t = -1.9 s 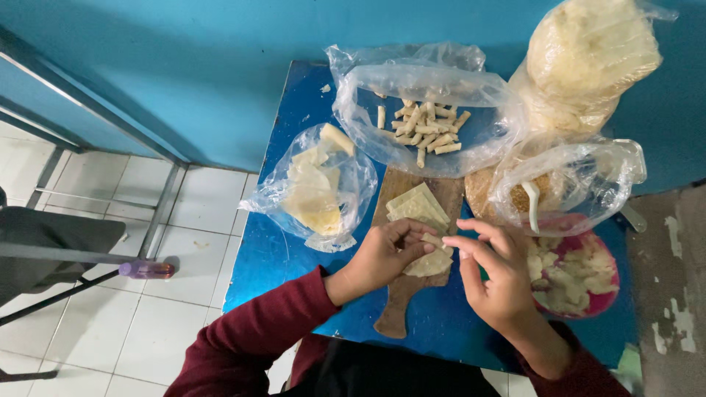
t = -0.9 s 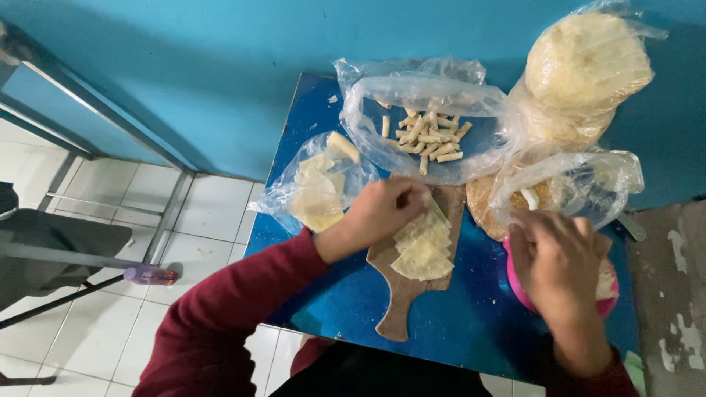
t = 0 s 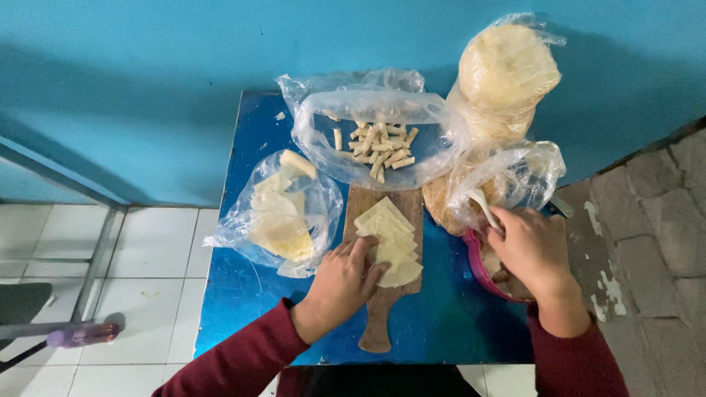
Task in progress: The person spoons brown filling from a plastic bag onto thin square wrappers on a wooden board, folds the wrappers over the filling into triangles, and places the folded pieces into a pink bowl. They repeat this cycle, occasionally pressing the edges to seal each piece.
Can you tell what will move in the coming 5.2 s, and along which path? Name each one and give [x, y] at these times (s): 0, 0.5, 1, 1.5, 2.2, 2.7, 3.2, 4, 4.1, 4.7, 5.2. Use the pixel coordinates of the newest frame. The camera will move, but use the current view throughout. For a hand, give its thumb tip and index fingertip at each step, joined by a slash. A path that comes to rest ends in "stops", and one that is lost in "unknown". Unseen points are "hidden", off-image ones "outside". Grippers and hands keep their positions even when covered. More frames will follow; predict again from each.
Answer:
white plastic spoon: [484, 207] [492, 178] [505, 186] [447, 244] [408, 259] [408, 263] [522, 205] [500, 200] stops
left hand: [385, 268]/[375, 244] [381, 272]/[370, 265] [385, 277]/[370, 268] [380, 278]/[367, 269] [379, 274]/[372, 258] [380, 273]/[380, 251] [390, 275]/[390, 252] [394, 274]/[391, 254] [393, 275]/[392, 254] [395, 283]/[391, 267] [396, 286]/[396, 270]
right hand: [492, 224]/[490, 210] [494, 174]/[497, 169] [532, 177]/[524, 177] [485, 238]/[475, 236] [439, 272]/[433, 261] [437, 280]/[431, 267] [541, 225]/[537, 220] [416, 270]/[419, 261] [417, 272]/[419, 263] [415, 270]/[415, 247] [409, 277]/[407, 256]

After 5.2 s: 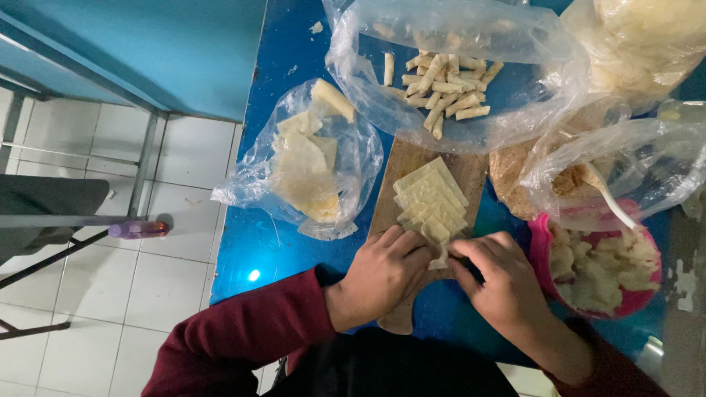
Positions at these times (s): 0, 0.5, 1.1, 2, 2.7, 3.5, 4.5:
thin pale pastry wrapper: [439, 255] [441, 251] [439, 248] [439, 242] [440, 243] [436, 247] [435, 234]
left hand: [432, 274]/[435, 257] [435, 267]/[429, 250] [423, 253]/[429, 240] [428, 249]/[429, 239] [430, 246]/[430, 237] [422, 251]/[430, 234] [420, 246]/[426, 227]
right hand: [449, 266]/[452, 243] [453, 260]/[452, 246] [456, 250]/[447, 240] [453, 246]/[444, 234] [450, 245]/[452, 234] [449, 252]/[441, 240] [451, 240]/[440, 226]

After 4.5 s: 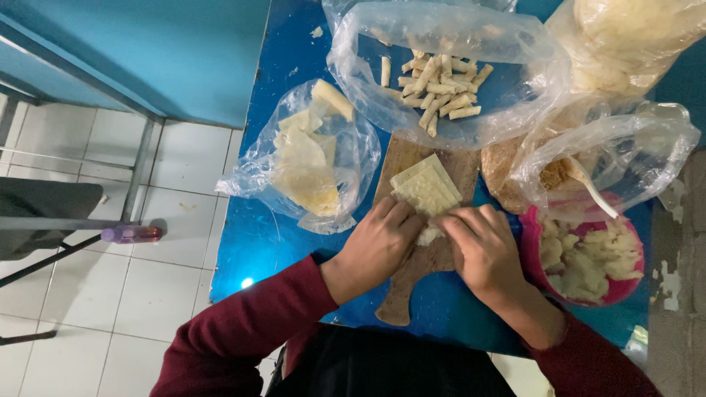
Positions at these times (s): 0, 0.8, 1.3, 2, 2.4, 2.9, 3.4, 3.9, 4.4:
white plastic spoon: [590, 186] [590, 186] [590, 186] [594, 174] [596, 167] [588, 174] [580, 211] [446, 216] [579, 201]
thin pale pastry wrapper: [431, 224] [425, 211] [454, 203] [452, 86] hidden hidden hidden hidden hidden
left hand: [416, 238]/[422, 219] [419, 230]/[422, 186] [428, 235]/[428, 190] [437, 140]/[458, 80] [421, 229]/[418, 212] [415, 238]/[403, 224] [410, 234]/[398, 219] [405, 228]/[397, 218] [411, 230]/[405, 217]
right hand: [446, 230]/[436, 217] [443, 232]/[433, 207] [471, 209]/[470, 192] [585, 201]/[610, 175] [595, 171]/[602, 159] [604, 172]/[603, 167] [612, 218]/[604, 208] [474, 235]/[466, 223] [603, 235]/[607, 220]

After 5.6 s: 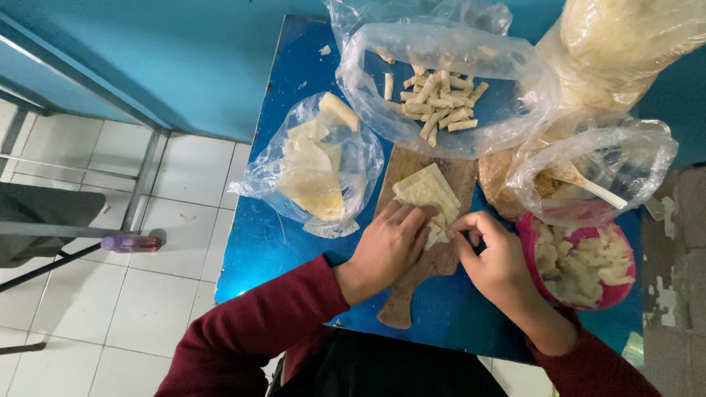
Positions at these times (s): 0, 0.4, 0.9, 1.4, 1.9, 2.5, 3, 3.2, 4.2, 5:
thin pale pastry wrapper: [437, 228] [434, 232] [434, 229] [431, 229] [430, 226] [433, 225] [431, 221] [431, 219] [434, 191] hidden
left hand: [427, 230]/[433, 212] [419, 244]/[427, 226] [427, 240]/[427, 226] [423, 227]/[427, 219] [420, 228]/[421, 219] [419, 228]/[427, 215] [422, 224]/[425, 211] [417, 224]/[425, 211] [413, 219]/[420, 188] [414, 218]/[416, 194]
right hand: [453, 238]/[458, 229] [449, 237]/[449, 226] [445, 233]/[446, 225] [442, 228]/[445, 222] [444, 225]/[443, 218] [441, 226]/[440, 218] [443, 218]/[439, 210] [440, 215]/[439, 208] [451, 201]/[447, 180] [584, 188]/[598, 180]

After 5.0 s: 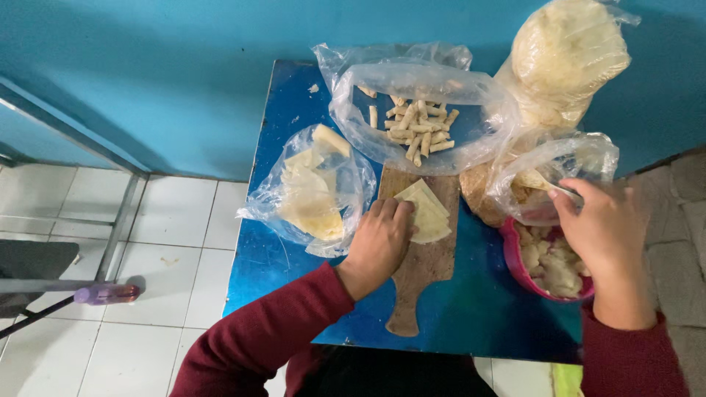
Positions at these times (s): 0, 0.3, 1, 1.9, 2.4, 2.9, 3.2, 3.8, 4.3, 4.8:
white plastic spoon: [546, 185] [548, 184] [571, 191] [442, 222] [445, 223] [537, 218] [569, 186] [532, 200] stops
translucent wrapper scrap: [325, 249] [325, 249] [325, 249] [325, 249] [325, 249] [325, 249] [325, 249] [325, 249] [325, 249] [352, 250]
left hand: [410, 231]/[410, 208] [413, 231]/[409, 209] [425, 256]/[409, 202] [401, 237]/[392, 231] [412, 232]/[407, 221] [417, 237]/[413, 220] [415, 240]/[415, 217] [410, 235]/[406, 206] [331, 266]/[330, 248] [340, 263]/[344, 252]
right hand: [552, 191]/[562, 183] [558, 189]/[561, 178] [604, 196]/[596, 189] [473, 231]/[464, 221] [474, 231]/[466, 222] [560, 232]/[553, 223] [569, 216]/[568, 208] [442, 233]/[421, 214] [425, 235]/[428, 224] [426, 256]/[422, 245]

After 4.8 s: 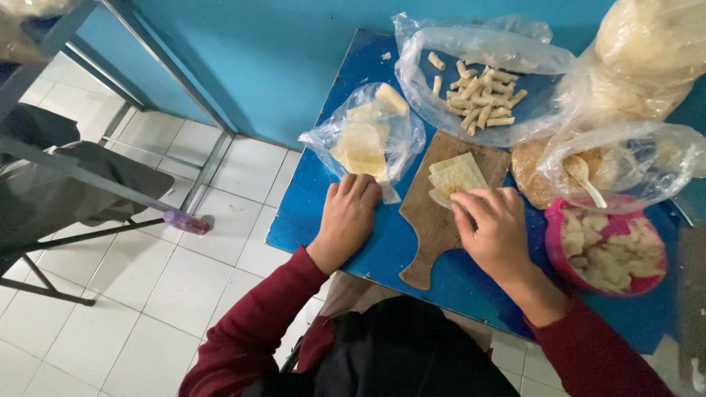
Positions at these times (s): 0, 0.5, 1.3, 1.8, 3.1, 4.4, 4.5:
translucent wrapper scrap: [388, 194] [450, 214] [393, 199] [385, 196] stops
small torn wrapper strip: hidden hidden [465, 215] [463, 205] [463, 193] [472, 196] [472, 194]
left hand: [374, 200]/[379, 191] [445, 190]/[449, 194] [414, 207]/[401, 177] [465, 200]/[462, 198] unknown
right hand: [456, 209]/[453, 195] [463, 217]/[459, 210] [471, 213]/[477, 201] [468, 216]/[470, 207] [467, 193]/[478, 189] [477, 188]/[479, 181] [477, 188]/[477, 181]

